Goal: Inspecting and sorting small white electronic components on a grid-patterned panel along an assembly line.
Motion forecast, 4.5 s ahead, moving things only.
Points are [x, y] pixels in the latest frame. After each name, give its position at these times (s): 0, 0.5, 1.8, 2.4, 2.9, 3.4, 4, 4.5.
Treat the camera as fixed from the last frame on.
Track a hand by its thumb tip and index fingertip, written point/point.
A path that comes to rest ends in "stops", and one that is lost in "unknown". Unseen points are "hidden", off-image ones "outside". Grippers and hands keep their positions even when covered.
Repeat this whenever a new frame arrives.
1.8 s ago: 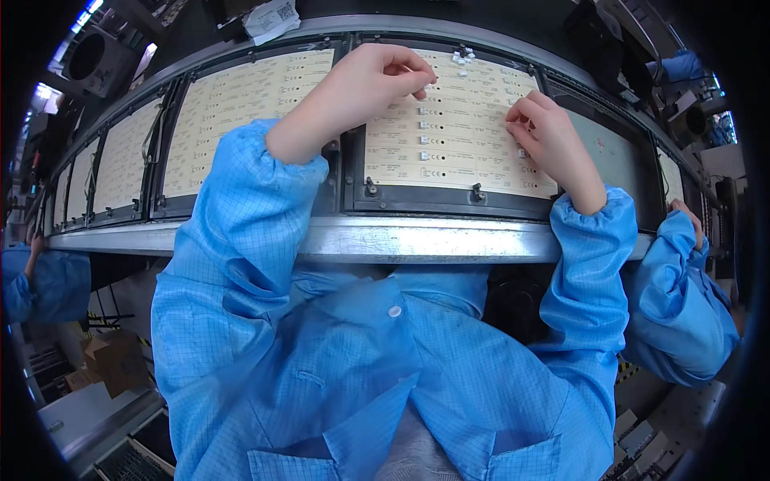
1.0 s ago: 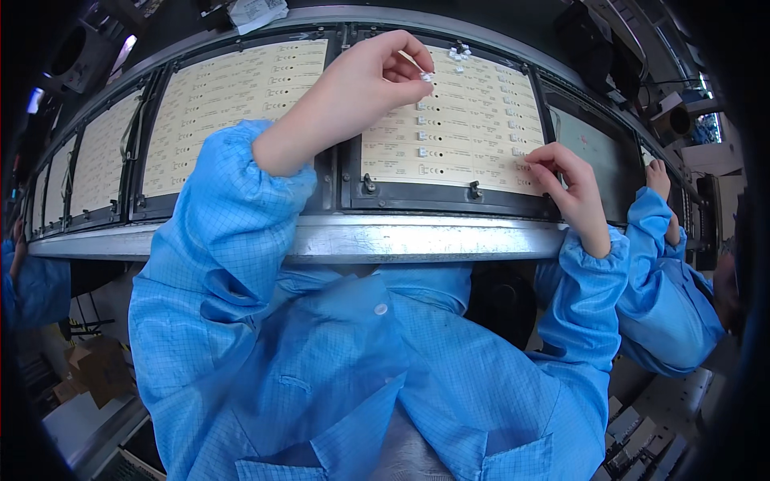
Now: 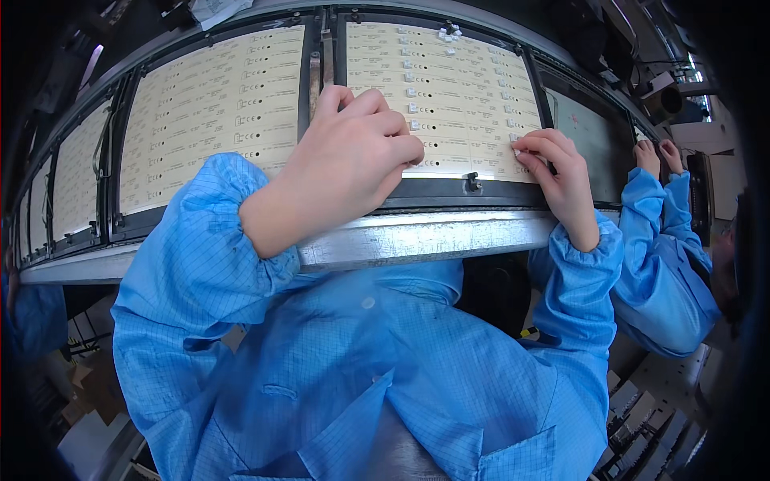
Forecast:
left hand: [398, 165]/[406, 160] [406, 166]/[413, 162] [403, 159]/[415, 152] [304, 163]/[316, 151] [232, 152]/[234, 129] [107, 185]/[96, 181] [101, 201]/[113, 196] outside/[161, 2]
right hand: [525, 158]/[521, 147] [460, 63]/[466, 52] [532, 166]/[527, 157] [527, 170]/[524, 161] [534, 171]/[535, 167] [471, 78]/[477, 72] [387, 47]/[392, 42] [336, 47]/[339, 43]

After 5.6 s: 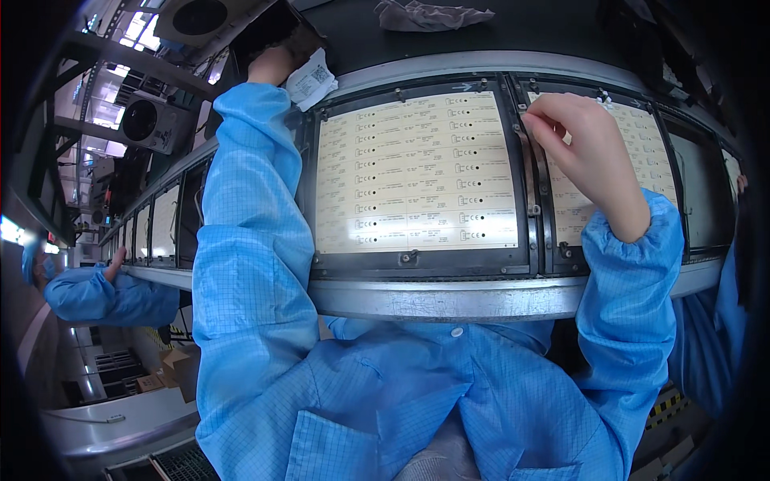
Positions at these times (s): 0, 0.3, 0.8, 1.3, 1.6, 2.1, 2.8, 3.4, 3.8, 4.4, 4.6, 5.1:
small white component: hidden hidden hidden [489, 224] [477, 218] [459, 234] [458, 84] [467, 89] [463, 98] [468, 94] [466, 95] [459, 97]
left hand: [303, 55]/[294, 57] [290, 48]/[278, 52] [336, 25]/[335, 34] [440, 125]/[430, 121] [407, 108]/[415, 98] [400, 125]/[409, 114] [375, 126]/[381, 117] [372, 121]/[379, 113] [364, 119]/[371, 108] [361, 118]/[366, 109] [361, 109]/[363, 101] [366, 109]/[369, 104]
right hand: [531, 118]/[535, 121] [529, 118]/[535, 121] [524, 123]/[530, 122] [493, 192]/[491, 179] [486, 215]/[487, 205] [467, 231]/[470, 222] [458, 87]/[454, 86] [471, 87]/[470, 88] [469, 94]/[466, 93] [476, 92]/[469, 87] [466, 94]/[457, 85] [451, 118]/[449, 112]

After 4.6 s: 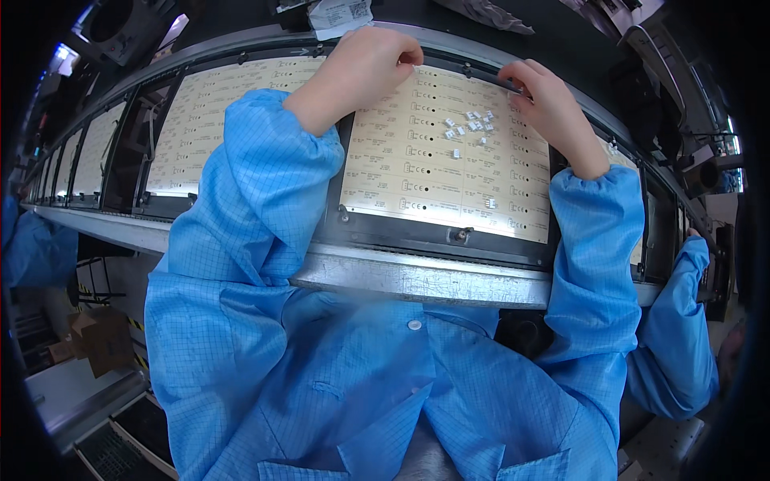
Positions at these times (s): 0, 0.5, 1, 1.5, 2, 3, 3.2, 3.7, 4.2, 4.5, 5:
small white component: hidden [494, 112] [529, 103] [519, 101] [515, 105] hidden hidden hidden hidden hidden hidden
small white component: hidden hidden [442, 122] [446, 122] [439, 94] hidden hidden hidden [437, 79] [437, 79] hidden
left hand: [412, 64]/[414, 57] [411, 67]/[414, 63] [416, 66]/[417, 65] [443, 119]/[450, 112] [436, 92]/[442, 83] [418, 72]/[422, 65] [419, 75]/[421, 72] [462, 137]/[460, 122] [457, 132]/[459, 126] [453, 129]/[462, 121] [428, 88]/[433, 80]
right hand: [514, 95]/[508, 83] [502, 110]/[499, 104] [533, 108]/[529, 99] [523, 102]/[518, 92] [519, 105]/[514, 99] [502, 120]/[504, 116] [521, 119]/[519, 117] [528, 122]/[521, 116] [530, 118]/[525, 111] [528, 119]/[528, 111] [509, 128]/[511, 120]

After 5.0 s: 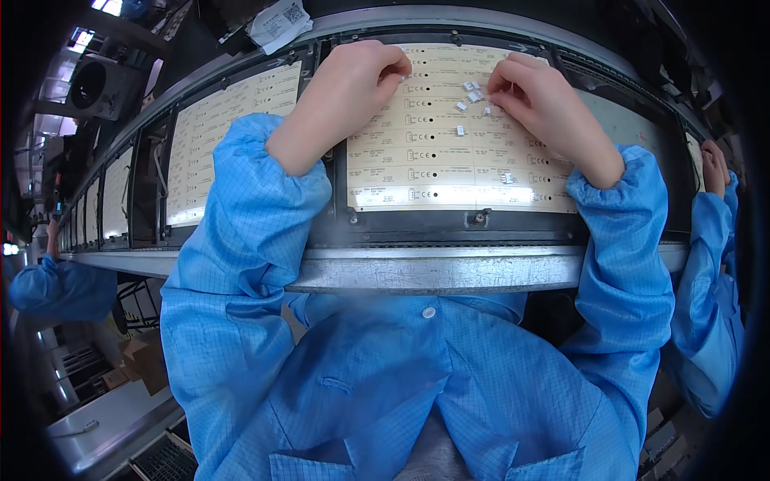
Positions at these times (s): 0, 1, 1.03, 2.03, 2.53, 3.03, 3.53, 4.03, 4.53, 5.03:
small white component: [487, 96] [526, 84] [526, 85] [521, 91] hidden hidden hidden hidden hidden hidden
small white component: [461, 106] hidden hidden [403, 74] hidden hidden hidden hidden hidden hidden
small white component: [487, 111] [487, 111] [487, 111] [487, 111] [501, 98] [523, 83] [541, 88] [539, 107] stops
small white component: [460, 130] [460, 130] [460, 130] [460, 130] [460, 130] [460, 130] [468, 122] [437, 99] [428, 96] hidden
small white component: [508, 178] [508, 178] [508, 178] [508, 178] [508, 178] [508, 178] [508, 178] [508, 178] [508, 178] [524, 175]
left hand: [397, 74]/[402, 63] [459, 104]/[460, 100] [459, 103]/[459, 98] [405, 72]/[408, 62] [408, 79]/[412, 77] [415, 86]/[421, 85] [470, 128]/[473, 115] [450, 102]/[447, 93] [429, 88]/[435, 80] [416, 96]/[416, 95]
right hand: [494, 95]/[495, 86] [531, 85]/[524, 79] [531, 86]/[525, 80] [532, 92]/[530, 83] [510, 103]/[508, 94] [528, 93]/[528, 84] [553, 98]/[544, 85] [549, 109]/[543, 99] [544, 110]/[541, 99] [532, 183]/[532, 169]

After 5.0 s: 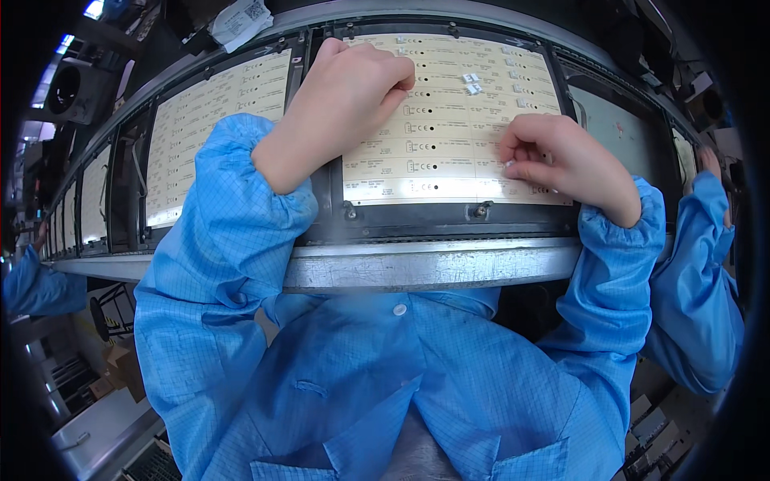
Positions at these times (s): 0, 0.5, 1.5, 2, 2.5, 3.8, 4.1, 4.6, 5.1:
small white component: [508, 166] [520, 121] [533, 99] [545, 103] [537, 120] [536, 121] hidden hidden hidden
small white component: hidden hidden hidden hidden hidden hidden [540, 118] [543, 138] [542, 135]
left hand: [400, 89]/[399, 88] [398, 93]/[402, 89] [404, 90]/[411, 86] [470, 74]/[466, 62] [449, 37]/[450, 41] [413, 109]/[416, 102] [474, 76]/[485, 64] [483, 74]/[474, 63] [445, 72]/[446, 72]
right hand: [513, 174]/[513, 160] [522, 130]/[517, 118] [538, 101]/[526, 91] [553, 107]/[543, 97] [544, 120]/[536, 111] [520, 85]/[511, 73] [550, 123]/[542, 107] [549, 141]/[543, 131] [549, 142]/[551, 136]

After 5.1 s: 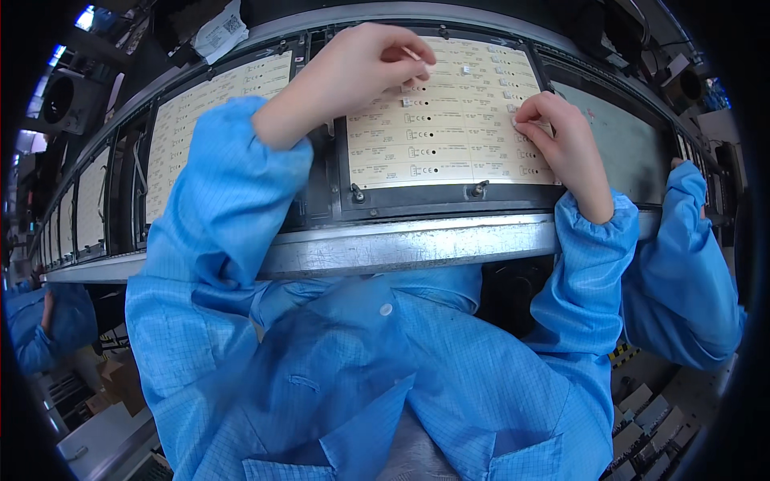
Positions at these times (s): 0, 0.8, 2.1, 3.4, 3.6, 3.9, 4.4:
left hand: [427, 69]/[427, 69] [408, 118]/[409, 120] [134, 52]/[125, 39] [185, 45]/[185, 50] [181, 52]/[179, 57] [168, 58]/[166, 58] [168, 31]/[161, 37]
right hand: [523, 127]/[525, 120] [521, 123]/[518, 115] [295, 98]/[288, 96] [303, 88]/[299, 87] stops

